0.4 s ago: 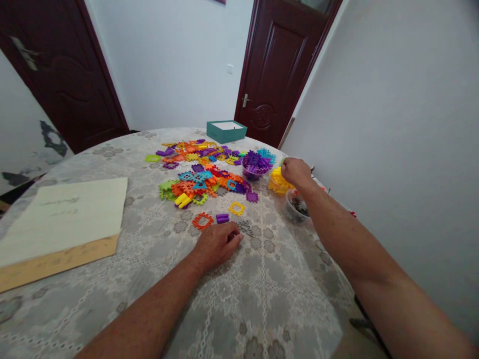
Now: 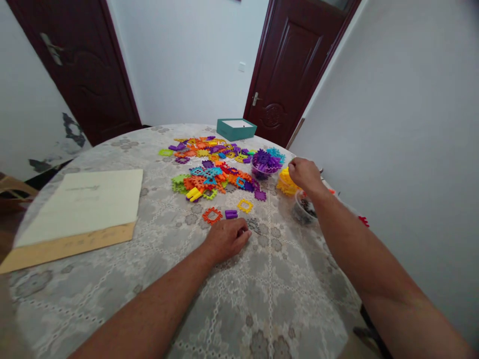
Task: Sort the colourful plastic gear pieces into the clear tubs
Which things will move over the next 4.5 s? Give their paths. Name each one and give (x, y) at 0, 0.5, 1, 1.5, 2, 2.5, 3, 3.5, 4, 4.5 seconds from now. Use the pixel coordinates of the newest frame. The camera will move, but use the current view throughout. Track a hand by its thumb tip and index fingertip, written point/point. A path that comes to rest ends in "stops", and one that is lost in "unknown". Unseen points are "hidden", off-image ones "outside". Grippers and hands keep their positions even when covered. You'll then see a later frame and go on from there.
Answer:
yellow ridged tube piece: (194, 194) (194, 194) (221, 203) (301, 162) (293, 164) hidden hidden hidden hidden hidden
yellow gear frame: (245, 206) (245, 206) (245, 206) (245, 206) (245, 206) (245, 206) (243, 206) (252, 206) (306, 166) (301, 170)
left hand: (248, 234)/(246, 236) (247, 237)/(248, 241) (247, 234)/(244, 242) (246, 234)/(243, 238) (246, 234)/(243, 238) (247, 232)/(244, 237) (230, 214)/(232, 206) (232, 220)/(232, 213) stops
right hand: (289, 166)/(287, 168) (203, 200)/(185, 196) (222, 207)/(213, 198) (300, 165)/(301, 159) (292, 168)/(298, 164) (296, 159)/(294, 160) (247, 209)/(245, 200) (255, 204)/(249, 198) (310, 168)/(309, 162) (305, 173)/(300, 165)

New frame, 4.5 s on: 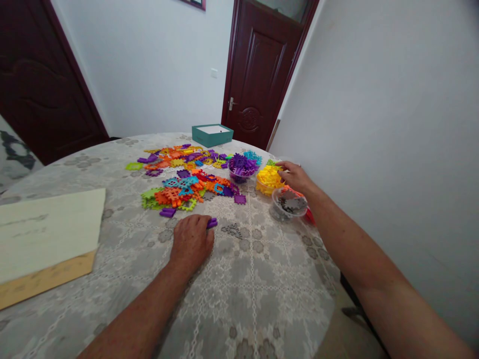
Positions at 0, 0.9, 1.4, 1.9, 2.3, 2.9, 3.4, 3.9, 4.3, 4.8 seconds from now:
solid purple gear square: (239, 198) (236, 206) (215, 214) (215, 214) (215, 214) (226, 232) hidden hidden hidden hidden
purple double-tube piece: (212, 222) (212, 227) (210, 227) (210, 228) (210, 228) (207, 239) hidden hidden hidden hidden
purple gear frame: hidden hidden hidden hidden hidden hidden (244, 209) (248, 205) (229, 223) (210, 218)
solid orange gear square: hidden hidden hidden hidden hidden hidden (244, 229) (232, 245) stops
green window gear square: hidden hidden hidden hidden (207, 204) (209, 215) (209, 215) (209, 215) (209, 215) hidden
left hand: (210, 230)/(211, 222) (211, 231)/(212, 227) (212, 231)/(211, 222) (217, 233)/(209, 221) (218, 234)/(202, 211) (214, 240)/(204, 226) (207, 237)/(204, 229) (199, 234)/(201, 222) (222, 237)/(221, 219) (211, 220)/(210, 220)
right hand: (279, 173)/(274, 166) (235, 210)/(232, 200) (223, 196)/(217, 194) (200, 181)/(204, 176) (204, 200)/(205, 192) (228, 237)/(215, 228) (244, 207)/(240, 201) (250, 201)/(246, 199) (229, 217)/(224, 216) (243, 210)/(236, 204)

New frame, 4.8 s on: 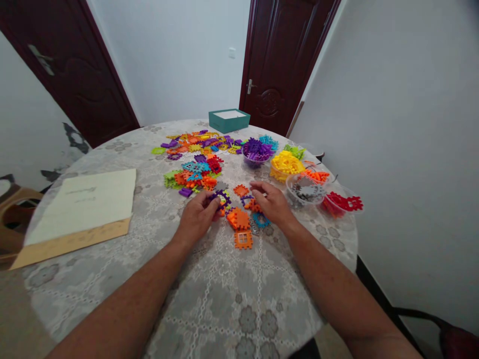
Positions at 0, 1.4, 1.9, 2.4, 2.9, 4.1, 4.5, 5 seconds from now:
solid purple gear square: hidden hidden hidden hidden hidden (231, 207) (221, 205) (219, 205)
blue gear frame: (260, 219) (260, 219) (262, 221) (267, 213) (266, 215) hidden hidden hidden
left hand: (221, 200)/(221, 200) (224, 202)/(222, 194) (224, 202)/(221, 194) (223, 202)/(221, 194) (223, 201)/(220, 193) (232, 212)/(232, 198) (222, 205)/(223, 193) (220, 204)/(221, 192)
right hand: (253, 193)/(247, 187) (255, 193)/(252, 192) (262, 229)/(251, 216) (271, 206)/(262, 201) (270, 220)/(261, 209) (239, 209)/(236, 198) (251, 210)/(244, 200) (250, 212)/(247, 205)

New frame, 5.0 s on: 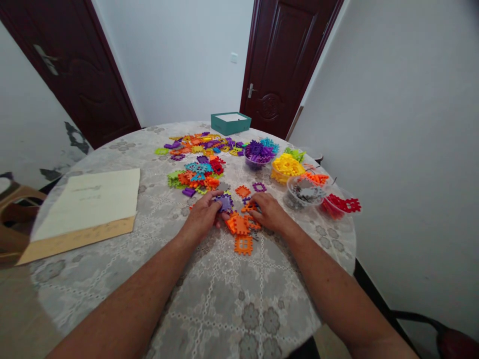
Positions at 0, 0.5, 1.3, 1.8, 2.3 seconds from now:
purple gear frame: (248, 202) (250, 203) (238, 203) (230, 202) (221, 199)
right hand: (252, 211)/(249, 205) (248, 212)/(243, 199) (242, 213)/(238, 208) (239, 214)/(233, 201) (257, 200)/(254, 194)

